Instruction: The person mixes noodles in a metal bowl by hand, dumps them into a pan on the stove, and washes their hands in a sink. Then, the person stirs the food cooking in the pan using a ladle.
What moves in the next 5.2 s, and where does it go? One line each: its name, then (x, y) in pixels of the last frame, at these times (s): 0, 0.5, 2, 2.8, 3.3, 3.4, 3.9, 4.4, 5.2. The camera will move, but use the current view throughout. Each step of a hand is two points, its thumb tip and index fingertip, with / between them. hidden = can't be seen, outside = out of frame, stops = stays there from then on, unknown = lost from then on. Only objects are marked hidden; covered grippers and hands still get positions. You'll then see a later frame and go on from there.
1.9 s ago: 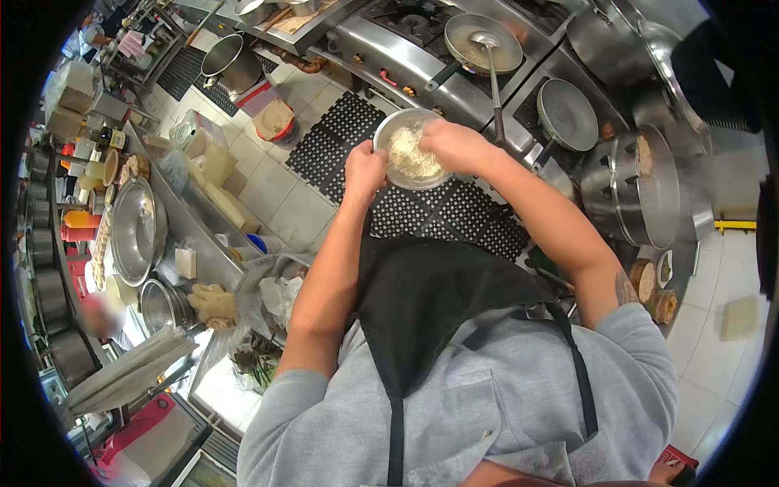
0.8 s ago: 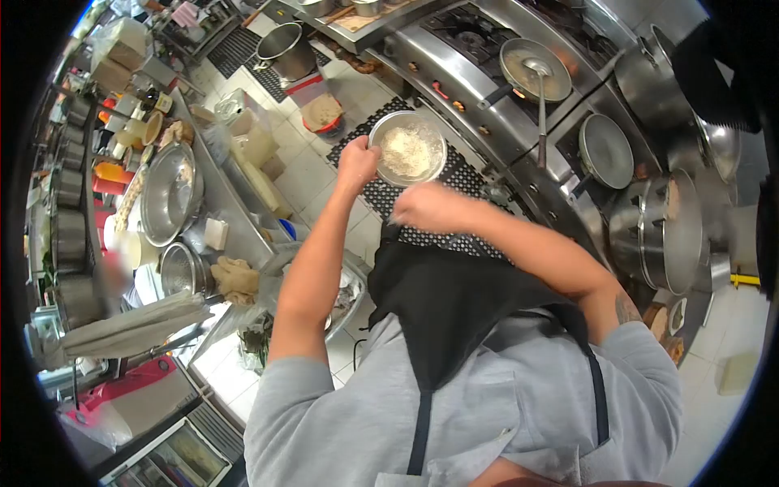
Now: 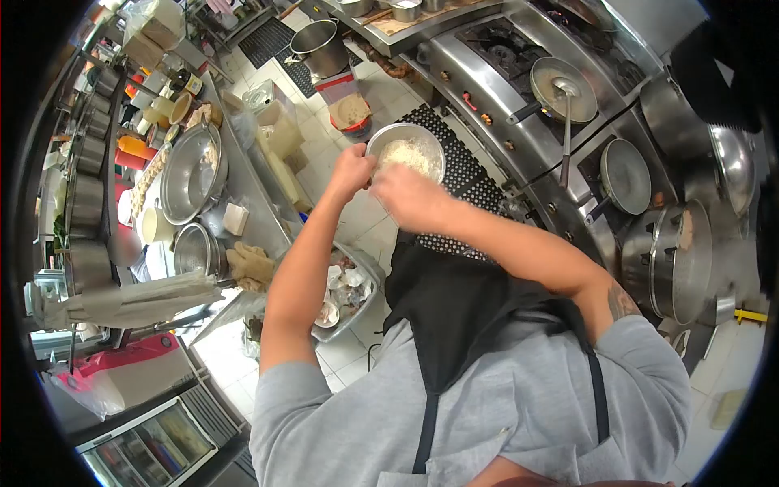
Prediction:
small metal mixing bowl: (405, 159) (457, 176) (394, 165) (445, 102) (503, 64) (509, 54) (552, 38) (580, 48) (588, 48)
bunch of pale noodles: (405, 159) (443, 184) (402, 169) (437, 116) (491, 76) (499, 67) (542, 48) (569, 61) (579, 65)
long steel ladle: (567, 123) (567, 123) (567, 123) (567, 123) (567, 123) (567, 123) (572, 112) (594, 111) (589, 119)
left hand: (374, 161)/(378, 161) (428, 176)/(430, 178) (365, 174)/(370, 171) (422, 112)/(424, 110) (482, 62)/(484, 60) (489, 51)/(492, 50) (536, 25)/(532, 26) (568, 34)/(566, 33) (576, 33)/(574, 30)
right hand: (389, 212)/(381, 196) (444, 179)/(446, 170) (397, 182)/(381, 163) (512, 194)/(513, 189) (569, 208)/(568, 210) (583, 192)/(582, 195) (565, 149)/(569, 158) (566, 132)/(560, 146) (560, 137)/(552, 150)

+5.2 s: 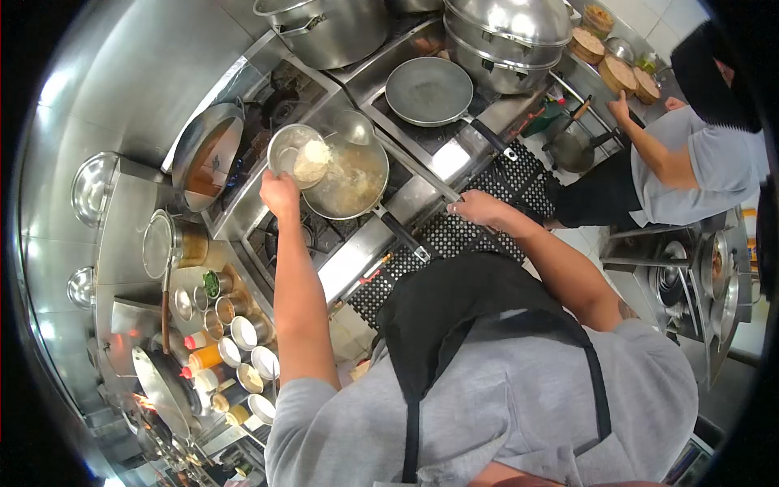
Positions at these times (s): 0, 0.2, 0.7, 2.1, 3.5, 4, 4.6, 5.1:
small metal mixing bowl: (297, 156) (286, 161) (278, 166) (278, 154) (287, 175) (348, 100) (651, 89) (678, 117)
bunch of pale noodles: (312, 161) (300, 166) (291, 170) (295, 165) (352, 178) stops
long steel ladle: (408, 162) (409, 162) (404, 161) (400, 164) (395, 181) (408, 185) stops
left hand: (279, 174)/(273, 175) (273, 180)/(268, 181) (263, 184)/(259, 186) (267, 174)/(263, 175) (273, 197)/(270, 197) (350, 121)/(343, 125) (645, 81)/(642, 81) (682, 100)/(681, 98)
right hand: (449, 209)/(464, 217) (449, 209)/(462, 217) (444, 208)/(458, 217) (441, 210)/(451, 213) (442, 200)/(449, 196) (657, 82)/(656, 89) (678, 92)/(678, 92) (671, 113)/(670, 113)

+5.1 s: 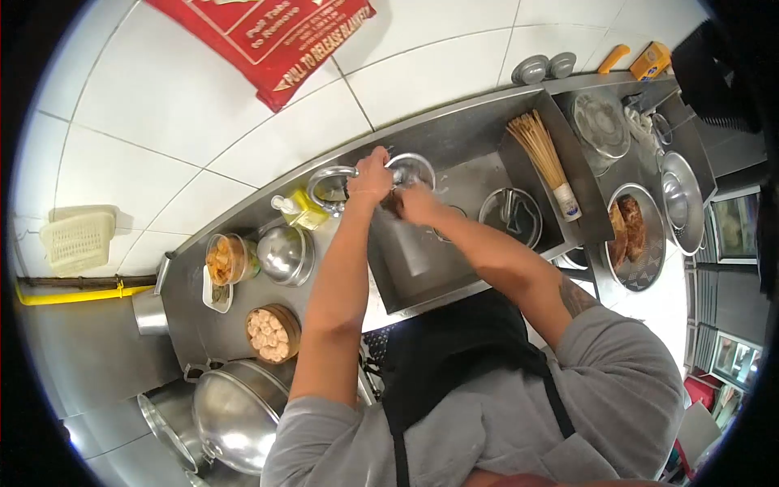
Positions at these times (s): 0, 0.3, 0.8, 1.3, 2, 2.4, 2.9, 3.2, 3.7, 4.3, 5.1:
small metal mixing bowl: (409, 177) (391, 209) (406, 158) (345, 257) (334, 303) stops
bamboo steamer basket of dumplings: (271, 332) (271, 332) (271, 332) (271, 332) (271, 332) (271, 332) (270, 335) (273, 355) (278, 360) stops
left hand: (383, 170)/(378, 161) (359, 209)/(357, 203) (379, 177)/(373, 171) (352, 282)/(348, 277) (386, 387)/(378, 386) (425, 476)/(422, 479) (481, 474)/(480, 476) (505, 481)/(503, 483) outside unknown
right hand: (399, 203)/(398, 196) (370, 192)/(373, 198) (426, 195)/(423, 194) (360, 184)/(362, 183) (346, 209)/(337, 214) (430, 258)/(419, 254) (301, 374)/(279, 359) (306, 397)/(287, 384) outside unknown

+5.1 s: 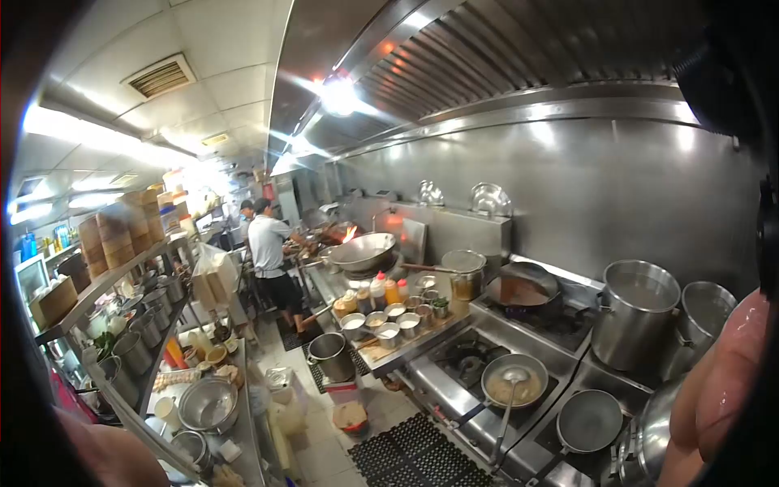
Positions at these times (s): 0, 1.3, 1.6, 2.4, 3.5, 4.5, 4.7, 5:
long steel ladle: (506, 415) (511, 406) (521, 403) (519, 401) (516, 352) (390, 350) (410, 352) (425, 352)
left hand: (193, 401)/(157, 352) (335, 484)/(332, 483) outside outside (339, 485)/outside outside outside outside
right hand: (561, 398)/(579, 354) (502, 435)/(511, 432) (516, 433)/(525, 435) (518, 427)/(524, 429) (547, 397)/(554, 382) (404, 313)/(409, 297) (418, 308)/(421, 291) (425, 307)/(430, 288)

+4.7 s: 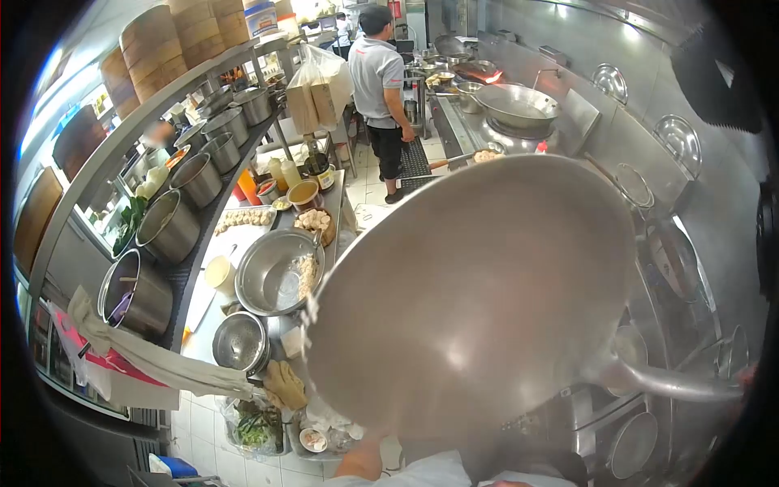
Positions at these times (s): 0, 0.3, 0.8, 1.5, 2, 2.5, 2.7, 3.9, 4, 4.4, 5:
long steel ladle: (651, 381) (672, 401) (675, 409) (679, 428) (544, 349) (616, 387) (626, 399) (625, 398) (632, 401) (646, 401) (633, 406)
left hand: (394, 424)/(389, 423) (398, 414)/(394, 415) (399, 413)/(394, 412) (396, 414)/(391, 413) (401, 421)/(397, 419) (481, 394)/(476, 396) (538, 364)/(535, 365) (445, 408)/(435, 405) (418, 404)/(409, 400) (433, 422)/(425, 423) (440, 421)/(435, 422)

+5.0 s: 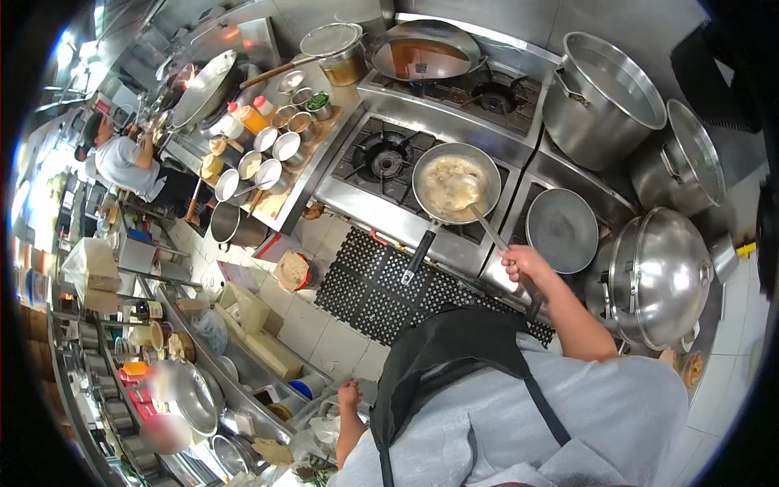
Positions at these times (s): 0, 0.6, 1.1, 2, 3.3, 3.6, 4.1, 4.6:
long steel ladle: (489, 230) (501, 203) (487, 208) (447, 228) (332, 196) (299, 181) (306, 183) (296, 177)
small metal spoon: (248, 189) (248, 189) (248, 189) (242, 166) (255, 149) (260, 149) stops
left hand: (356, 380)/(356, 382) (362, 372)/(363, 375) (274, 247)/(275, 247) (227, 168)/(232, 170) (236, 159)/(240, 158) (232, 136)/(237, 136) (253, 152)/(258, 155) (244, 160)/(251, 160)
right hand: (501, 254)/(506, 257) (523, 257)/(526, 233) (496, 256)/(505, 253) (435, 265)/(435, 271) (333, 239)/(335, 240) (304, 205)/(306, 211) (307, 207)/(311, 212) (299, 201)/(302, 207)

